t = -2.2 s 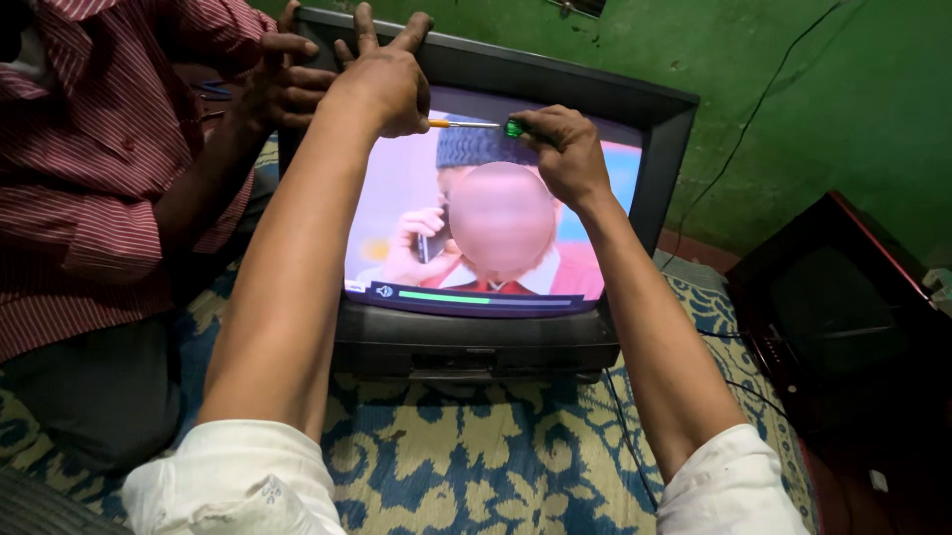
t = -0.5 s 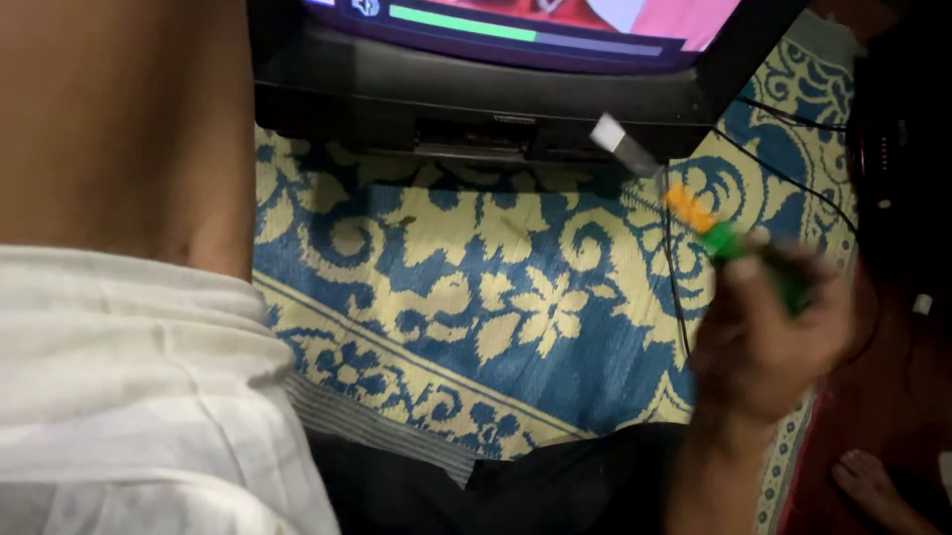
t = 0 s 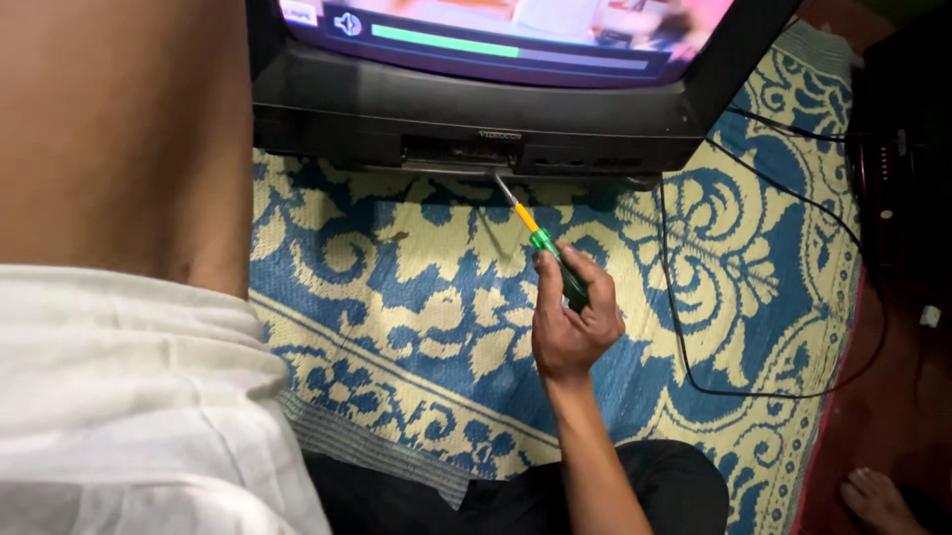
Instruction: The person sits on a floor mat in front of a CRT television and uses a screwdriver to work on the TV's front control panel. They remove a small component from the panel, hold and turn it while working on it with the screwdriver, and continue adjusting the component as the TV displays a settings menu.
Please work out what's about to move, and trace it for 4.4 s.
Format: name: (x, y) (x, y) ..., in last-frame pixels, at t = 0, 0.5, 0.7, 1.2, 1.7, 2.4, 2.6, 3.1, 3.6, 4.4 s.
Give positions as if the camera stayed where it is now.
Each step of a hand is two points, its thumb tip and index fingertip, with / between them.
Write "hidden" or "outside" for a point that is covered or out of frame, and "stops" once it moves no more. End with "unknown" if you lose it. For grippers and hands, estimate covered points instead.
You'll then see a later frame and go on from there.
green and yellow screwdriver: (540, 239) (531, 227) (528, 227) (528, 233) (527, 232) (526, 234) (526, 233) (520, 230) (526, 226) (522, 235)
right hand: (547, 260)/(565, 252) (536, 243)/(550, 236) (531, 246)/(551, 242) (531, 254)/(549, 251) (528, 254)/(549, 249) (527, 253)/(547, 252) (527, 254)/(547, 250) (518, 251)/(534, 243) (524, 252)/(550, 237) (518, 250)/(533, 245)

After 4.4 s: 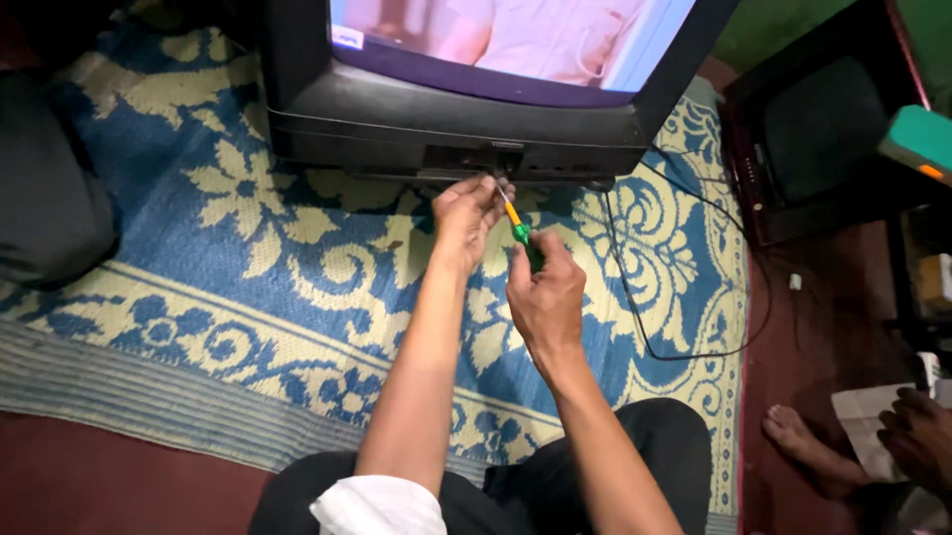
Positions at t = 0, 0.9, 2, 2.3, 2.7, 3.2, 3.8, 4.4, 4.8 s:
green and yellow screwdriver: (519, 230) (518, 229) (519, 215) (519, 214) (535, 212) (529, 213) (522, 220) (530, 215) (575, 229)
left hand: (491, 172)/(497, 170) (494, 178)/(501, 178) (498, 168)/(504, 165) (492, 170)/(500, 169) (483, 171)/(488, 168) (489, 165)/(497, 165) (495, 167)/(508, 161) (487, 168)/(497, 163) (474, 158)/(478, 161)
right hand: (518, 244)/(529, 239) (517, 254)/(521, 237) (519, 221)/(535, 219) (519, 227)/(526, 233) (531, 216)/(527, 219) (522, 218)/(533, 219) (530, 224)/(531, 230) (516, 229)/(525, 238) (542, 246)/(545, 249)

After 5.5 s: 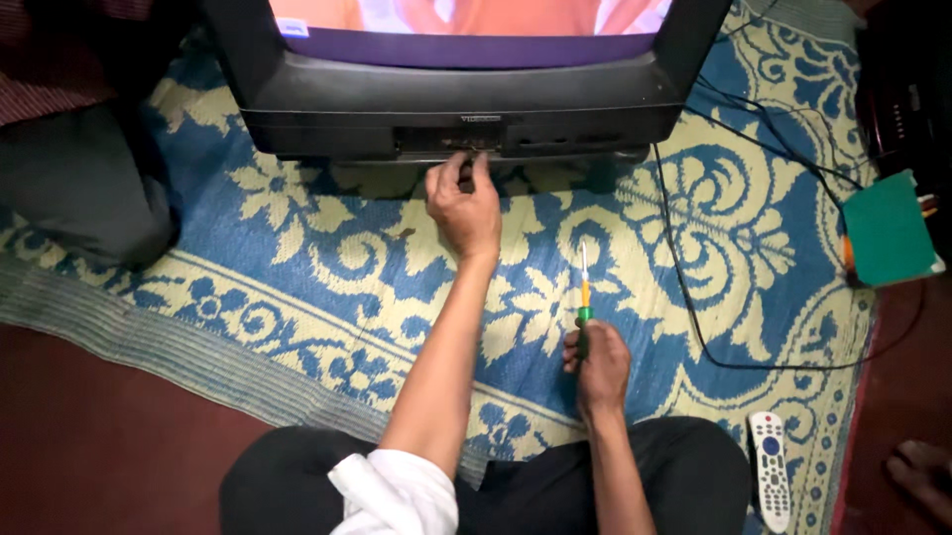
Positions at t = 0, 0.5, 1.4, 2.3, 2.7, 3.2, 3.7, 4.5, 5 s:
small wired circuit board: (466, 172) (447, 190) (452, 186) (475, 212) (479, 210) (484, 223) (473, 235) (459, 260) (466, 299)
black CRT television with lit screen: (466, 52) (466, 52) (477, 41) (469, 102) (494, 134) (486, 146) (510, 113) (513, 175) (513, 175)
left hand: (479, 159)/(468, 158) (461, 188)/(450, 186) (444, 157)/(451, 160) (466, 187)/(466, 187) (465, 189)/(466, 189) (467, 209)/(452, 203) (461, 216)/(450, 199) (447, 252)/(455, 231) (443, 287)/(468, 267)
right hand: (594, 325)/(579, 326) (583, 328)/(591, 328) (486, 161)/(485, 139) (569, 94)/(575, 97) (554, 128)/(597, 88) (535, 184)/(573, 133) (507, 208)/(558, 165) (528, 295)/(528, 289) (553, 318)/(548, 322)

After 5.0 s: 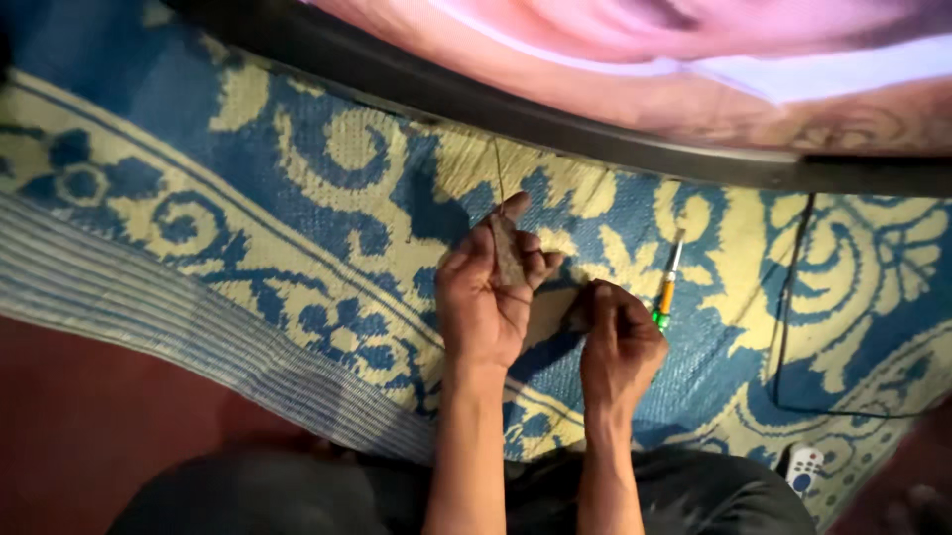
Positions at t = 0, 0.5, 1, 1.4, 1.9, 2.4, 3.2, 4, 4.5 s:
green and yellow screwdriver: (665, 303) (665, 303) (665, 303) (665, 303) (665, 303) (665, 303) (665, 303) (645, 302) (637, 328)
small wired circuit board: (506, 250) (504, 250) (512, 243) (504, 229) (495, 212) (486, 196) (505, 223) (465, 220) (461, 204)
left hand: (478, 229)/(516, 199) (480, 230)/(509, 202) (484, 220)/(502, 193) (482, 213)/(509, 191) (480, 208)/(499, 188) (486, 212)/(499, 186) (480, 208)/(498, 185) (457, 190)/(485, 181) (472, 158)/(484, 142)
right hand: (606, 289)/(594, 290) (513, 287)/(529, 261) (573, 245)/(576, 240) (491, 269)/(507, 215) (505, 290)/(504, 238) (513, 285)/(503, 244) (515, 257)/(520, 244) (627, 319)/(646, 325) (502, 286)/(481, 256)

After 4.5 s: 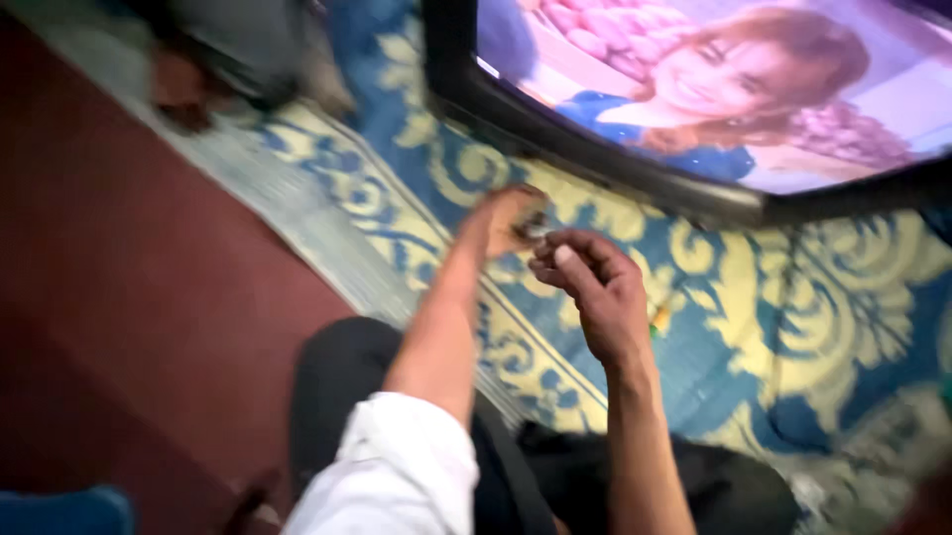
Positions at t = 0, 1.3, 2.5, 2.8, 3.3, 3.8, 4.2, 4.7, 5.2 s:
green and yellow screwdriver: (659, 317) (659, 317) (659, 317) (659, 317) (659, 317) (659, 317) (653, 329) (664, 337) (672, 337)
small wired circuit board: (531, 226) (515, 216) (560, 215) (566, 217) (562, 215) (545, 229) (556, 230) (557, 227) (567, 232)
maroon-handled brush: hidden (556, 241) (641, 243) (642, 237) (652, 251) (533, 357) stops
left hand: (546, 193)/(554, 187) (469, 159)/(549, 199) (506, 160)/(566, 198) (508, 161)/(576, 207) (496, 162)/(564, 204) (495, 163)/(556, 205) (524, 185)/(556, 198) (552, 211)/(551, 200) (550, 213)/(548, 208)
right hand: (565, 250)/(550, 239) (530, 227)/(538, 213) (601, 208)/(609, 208) (598, 212)/(608, 213) (607, 232)/(614, 232) (593, 359)/(611, 363) (626, 346)/(652, 356) (656, 355)/(672, 349) (579, 249)/(570, 242)

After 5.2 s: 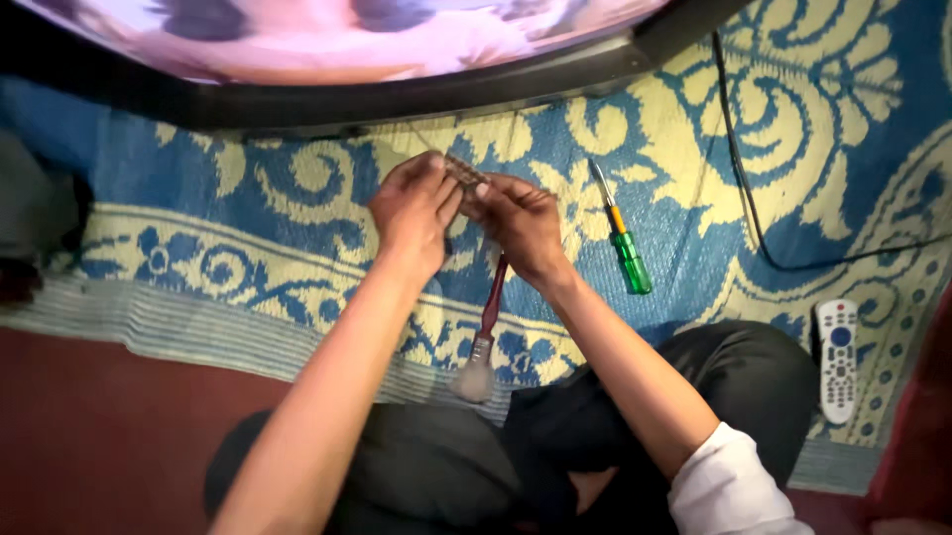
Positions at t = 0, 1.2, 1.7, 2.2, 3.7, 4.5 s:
green and yellow screwdriver: (620, 230) (620, 230) (620, 230) (620, 230) (620, 230) (547, 267)
small wired circuit board: (464, 174) (457, 180) (454, 177) (459, 177) (461, 180) (442, 182)
right hand: (484, 187)/(472, 184) (481, 176)/(467, 175) (480, 174)/(467, 175) (474, 177)/(466, 184) (483, 180)/(468, 172) (557, 284)/(572, 262)

